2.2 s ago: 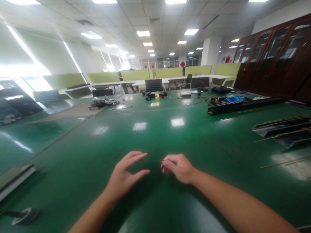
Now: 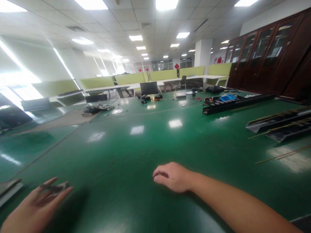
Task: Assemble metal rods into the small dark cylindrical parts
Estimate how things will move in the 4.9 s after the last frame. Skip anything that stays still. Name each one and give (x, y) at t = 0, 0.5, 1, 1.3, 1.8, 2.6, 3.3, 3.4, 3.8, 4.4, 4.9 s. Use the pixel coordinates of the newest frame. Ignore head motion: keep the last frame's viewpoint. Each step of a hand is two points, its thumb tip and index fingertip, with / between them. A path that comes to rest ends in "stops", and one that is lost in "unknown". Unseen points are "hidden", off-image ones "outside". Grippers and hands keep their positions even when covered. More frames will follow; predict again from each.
metal cylinder part with dark rod: hidden (156, 155) (158, 163) (158, 163) (159, 163) (160, 163) (159, 162) stops
right hand: (155, 180)/(153, 179) (169, 160)/(165, 150) (169, 167)/(163, 157) (168, 168)/(163, 161) (167, 166)/(163, 161) (166, 165)/(163, 164) (167, 165)/(163, 164) (167, 165)/(163, 163) (167, 164)/(164, 163) stops

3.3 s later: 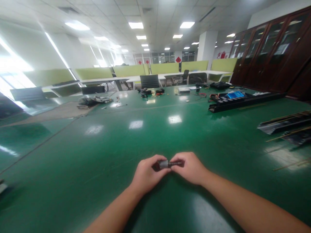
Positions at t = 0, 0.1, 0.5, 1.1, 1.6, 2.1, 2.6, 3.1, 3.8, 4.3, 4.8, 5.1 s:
metal cylinder part with dark rod: (164, 164) (165, 164) (164, 164) (164, 163) (163, 163) (163, 162) (162, 162) (161, 161) stops
small dark coil spring: (176, 163) (177, 163) (177, 163) (177, 162) (177, 162) (178, 161) (178, 160) (179, 159) (180, 157) stops
left hand: (169, 170)/(167, 162) (169, 169)/(167, 162) (169, 169)/(167, 162) (169, 168)/(167, 161) (167, 168)/(166, 161) (167, 167)/(165, 160) (166, 166)/(164, 159) (166, 166)/(164, 158) stops
right hand: (173, 167)/(169, 166) (173, 167)/(169, 166) (174, 167)/(170, 166) (173, 166)/(171, 165) (174, 165)/(172, 165) (174, 165)/(173, 164) (174, 164)/(173, 164) (174, 163)/(173, 163) (175, 161)/(174, 161) stops

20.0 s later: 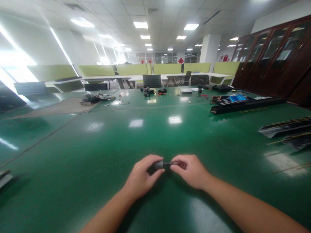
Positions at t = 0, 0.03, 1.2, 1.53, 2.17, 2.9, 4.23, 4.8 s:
metal cylinder part with dark rod: (160, 165) (160, 165) (159, 164) (159, 163) (158, 163) (157, 164) (147, 153) hidden
left hand: (162, 170)/(163, 161) (162, 170)/(163, 161) (161, 169)/(162, 161) (161, 169)/(162, 160) (160, 169)/(162, 160) (159, 168)/(160, 160) (151, 157)/(148, 150) unknown

